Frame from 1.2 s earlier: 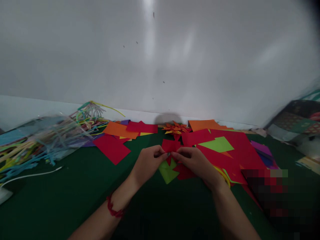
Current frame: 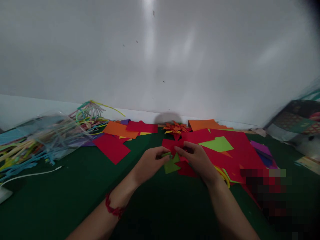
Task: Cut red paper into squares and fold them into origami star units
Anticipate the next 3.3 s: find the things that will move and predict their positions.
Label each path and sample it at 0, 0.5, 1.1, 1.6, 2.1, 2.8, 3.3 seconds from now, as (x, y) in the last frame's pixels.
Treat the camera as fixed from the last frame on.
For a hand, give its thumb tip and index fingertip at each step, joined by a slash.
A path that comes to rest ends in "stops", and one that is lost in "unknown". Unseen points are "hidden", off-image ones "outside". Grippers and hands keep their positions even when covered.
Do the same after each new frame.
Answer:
red and green folded origami piece: (174, 162) (171, 159) (172, 160) (172, 160) (172, 159) (172, 165) (146, 154)
left hand: (171, 157)/(174, 157) (168, 152)/(170, 153) (170, 155)/(168, 158) (168, 154)/(167, 156) (169, 155)/(170, 154) (170, 162)/(169, 164) (143, 147)/(140, 142)
right hand: (176, 148)/(181, 155) (175, 150)/(175, 153) (176, 152)/(177, 155) (174, 152)/(174, 154) (175, 152)/(174, 154) (173, 155)/(172, 156) (179, 155)/(176, 149)

